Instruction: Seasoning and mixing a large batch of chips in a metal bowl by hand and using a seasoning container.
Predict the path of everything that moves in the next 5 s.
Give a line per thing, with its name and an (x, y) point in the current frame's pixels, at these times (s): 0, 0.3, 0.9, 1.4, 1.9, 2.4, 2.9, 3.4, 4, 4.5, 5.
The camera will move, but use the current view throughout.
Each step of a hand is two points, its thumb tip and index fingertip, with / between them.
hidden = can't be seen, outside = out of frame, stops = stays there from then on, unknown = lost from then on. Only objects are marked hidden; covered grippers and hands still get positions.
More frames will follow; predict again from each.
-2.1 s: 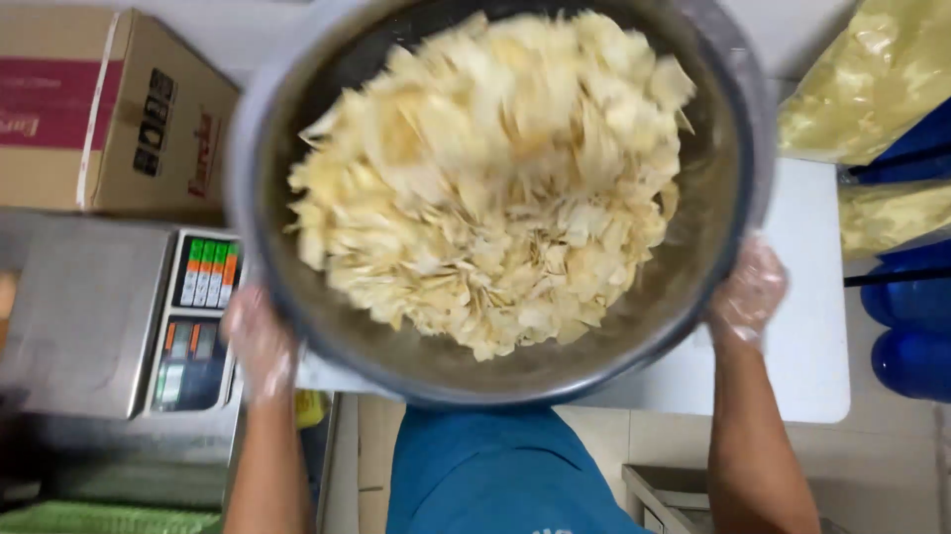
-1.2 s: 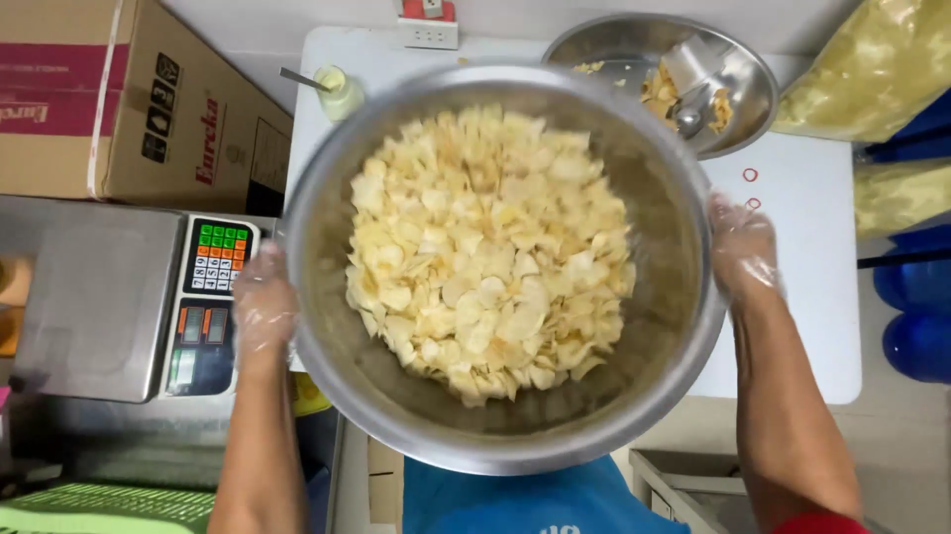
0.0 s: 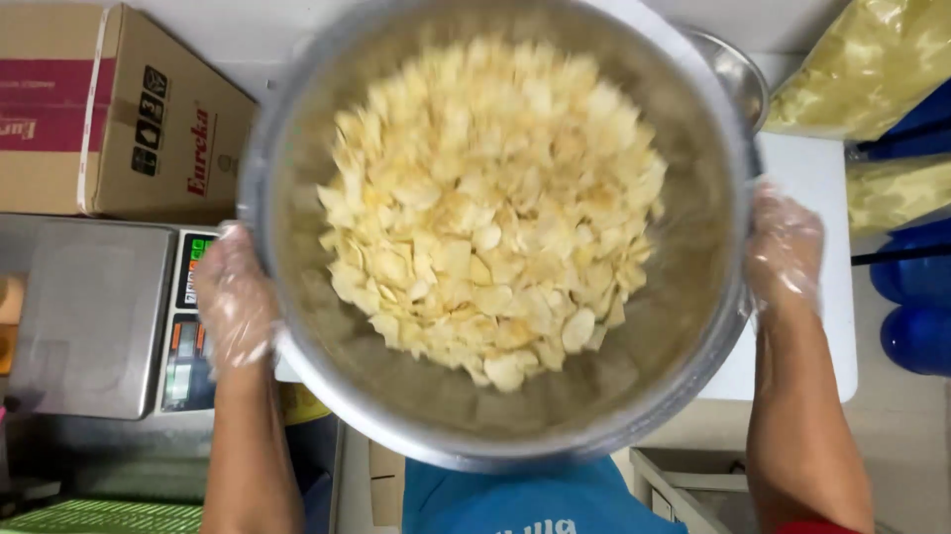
large steel bowl of chips: (501, 215) (521, 161) (468, 288) (529, 140) (535, 264) (512, 243) (480, 257) (502, 261) (526, 227) (484, 269) (524, 147)
left hand: (230, 248)/(243, 273) (270, 281)/(288, 306) (264, 262)/(282, 288) (255, 306)/(278, 327) (320, 221)/(326, 237) (290, 239)/(298, 261) (275, 216)/(289, 231) (290, 249)/(305, 266) (295, 196)/(309, 223) (289, 252)/(284, 266) (273, 297)/(286, 305)
right hand: (770, 224)/(759, 231) (779, 228)/(760, 259) (671, 224)/(671, 255) (809, 209)/(780, 248) (724, 237)/(721, 255) (738, 194)/(726, 216) (686, 236)/(679, 247) (694, 202)/(691, 242) (727, 218)/(710, 240) (676, 222)/(673, 245) (786, 222)/(764, 249)

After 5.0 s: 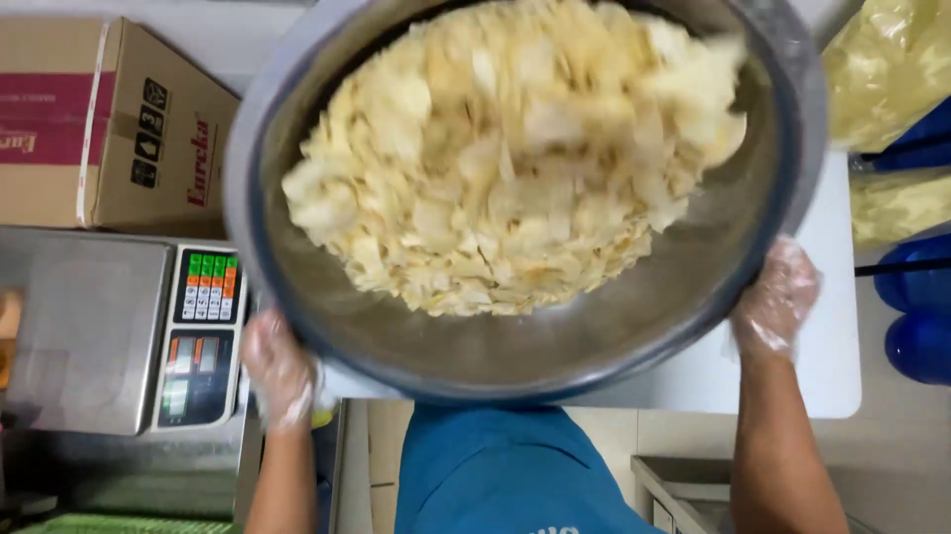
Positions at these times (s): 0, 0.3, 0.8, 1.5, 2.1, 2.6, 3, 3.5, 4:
large steel bowl of chips: (523, 166) (538, 274) (498, 303) (509, 223) (470, 308) (501, 192) (523, 287) (486, 321) (493, 198)
left hand: (270, 316)/(284, 323) (312, 213)/(325, 235) (295, 287)/(299, 298) (276, 235)/(299, 269) (272, 292)/(270, 303) (230, 316)/(257, 341) (300, 221)/(316, 250) (283, 304)/(282, 308) (224, 322)/(250, 360)
right hand: (790, 243)/(767, 270) (747, 251)/(739, 276) (679, 239)/(685, 261) (734, 235)/(726, 280) (666, 251)/(664, 264) (785, 263)/(770, 301) (743, 269)/(725, 297) (685, 256)/(683, 270) (772, 246)/(767, 269)

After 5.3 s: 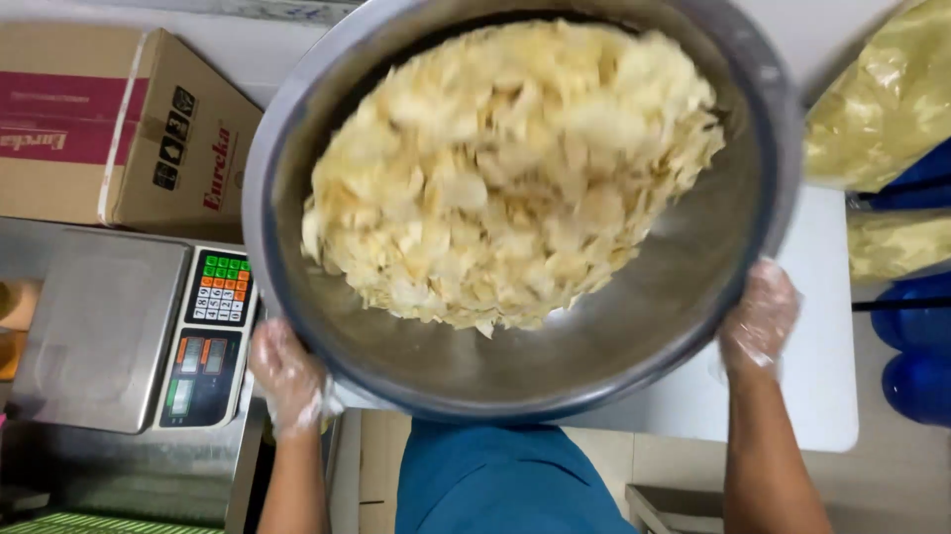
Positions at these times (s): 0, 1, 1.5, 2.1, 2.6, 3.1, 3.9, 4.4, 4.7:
large steel bowl of chips: (523, 184) (514, 272) (511, 265) (498, 262) stops
left hand: (279, 323)/(298, 323) (288, 273)/(295, 286) (315, 255)/(318, 268) (340, 284)/(347, 300) stops
right hand: (763, 270)/(743, 293) (734, 244)/(720, 269) (696, 258)/(696, 269) (566, 307)/(554, 307) (502, 265)/(494, 228) (574, 217)/(596, 228) (567, 244)/(583, 278) (525, 246)/(533, 253) (544, 285)/(548, 318)

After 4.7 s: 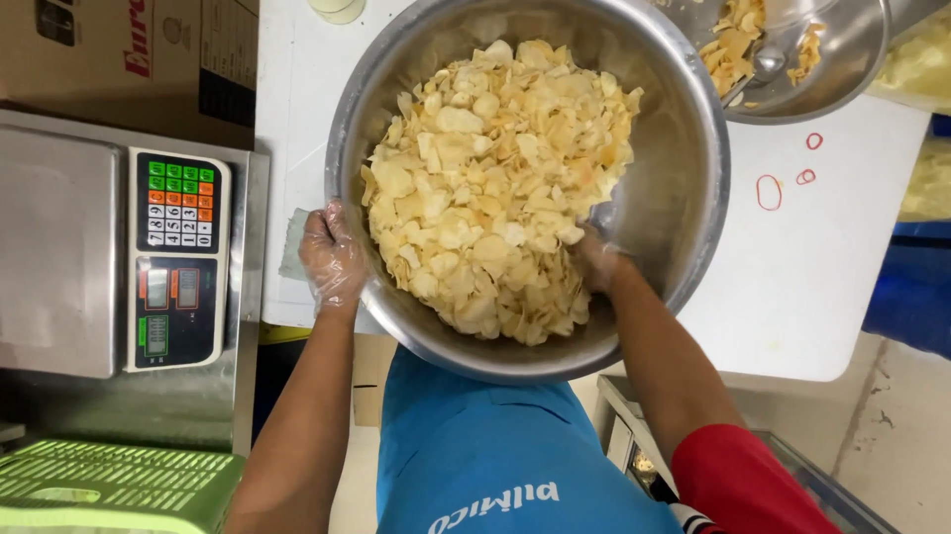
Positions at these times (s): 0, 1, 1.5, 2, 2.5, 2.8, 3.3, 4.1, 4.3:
left hand: (336, 209)/(343, 225) (336, 206)/(344, 230) (335, 206)/(338, 215) outside outside (314, 20)/outside outside outside outside
right hand: (579, 210)/(574, 243) (567, 84)/(584, 50) (595, 235)/(619, 221) (544, 268)/(552, 264) (524, 281)/(533, 302) (512, 284)/(520, 324) (527, 290)/(529, 329) (515, 264)/(521, 296) (516, 263)/(536, 254)

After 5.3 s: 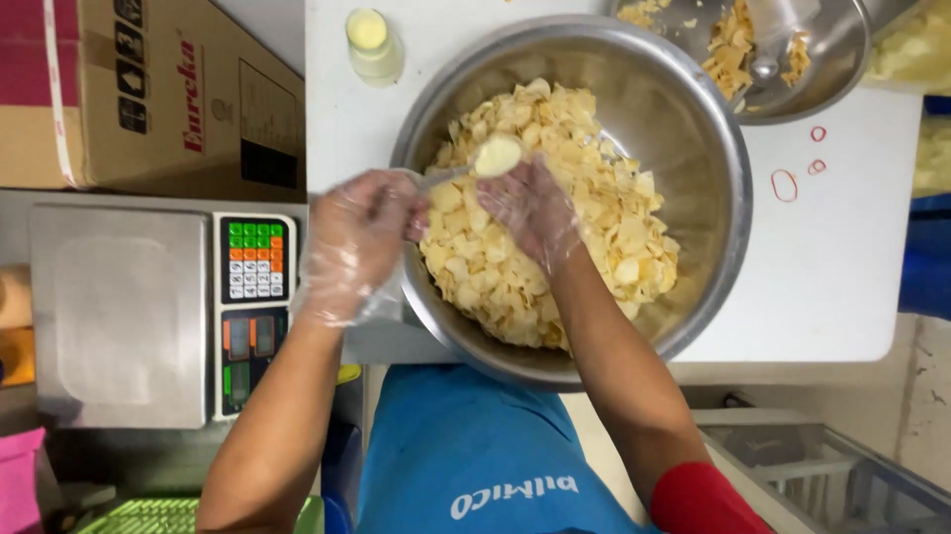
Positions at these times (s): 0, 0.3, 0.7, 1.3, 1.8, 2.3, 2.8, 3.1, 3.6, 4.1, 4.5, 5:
small seasoning jar: (374, 47) (374, 47) (374, 47) (374, 47) (374, 47) (378, 48) (384, 11) stops
metal seasoning spoon: (461, 169) (463, 211) (388, 266) (314, 176) (352, 20) outside stops
left hand: (409, 185)/(421, 186) (431, 255)/(433, 237) (327, 300)/(342, 282) (263, 210)/(278, 203) (341, 67)/(336, 53) (391, 66)/(342, 19) (374, 48)/(321, 10) (375, 156)/(362, 145) (423, 266)/(392, 248) (433, 275)/(404, 256) (422, 274)/(396, 256) (427, 269)/(400, 249)
right hand: (540, 152)/(506, 158) (516, 179)/(510, 195) (551, 229)/(534, 210) (605, 280)/(589, 273) (587, 272)/(580, 257) (587, 254)/(586, 245) (550, 259)/(552, 254) (516, 182)/(520, 164) (562, 187)/(521, 177) (617, 247)/(644, 200) (600, 258)/(628, 208) (603, 241)/(597, 254)

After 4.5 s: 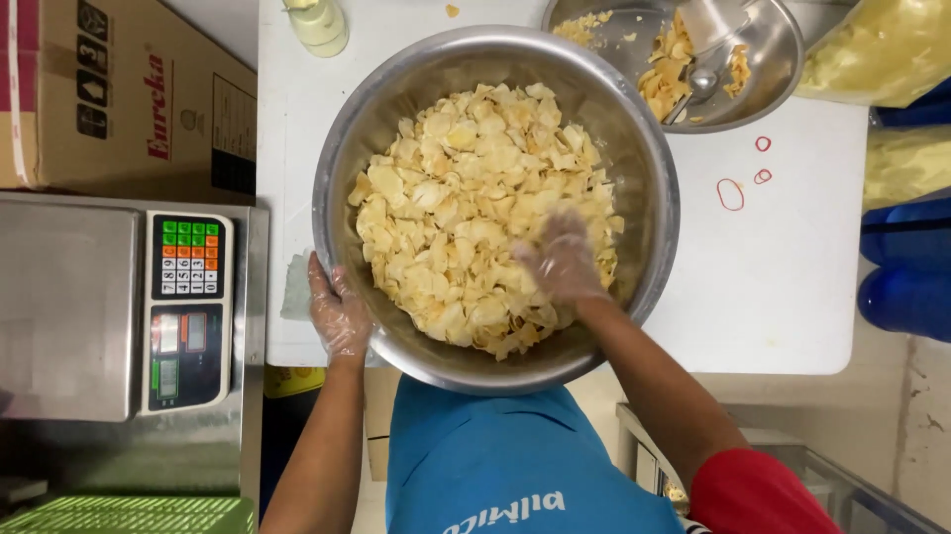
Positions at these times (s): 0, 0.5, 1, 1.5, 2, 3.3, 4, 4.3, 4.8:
large steel bowl of chips: (495, 209) (493, 210) (494, 218) (502, 255) (496, 192) (521, 126) (506, 259) (518, 268) (549, 214)
left hand: (336, 269)/(314, 251) (338, 262)/(316, 244) (322, 258)/(326, 261) (317, 264)/(312, 261) (237, 247)/(256, 258) (211, 313)/(241, 341) (303, 238)/(303, 217) (291, 230)/(289, 243) (301, 174)/(313, 205)
right hand: (519, 255)/(545, 206) (500, 234)/(501, 249) (684, 165)/(690, 170) (698, 236)/(698, 229) (782, 198)/(764, 217) (820, 241)/(801, 258) (734, 253)/(715, 265) (757, 237)/(734, 253) (779, 231)/(755, 269)

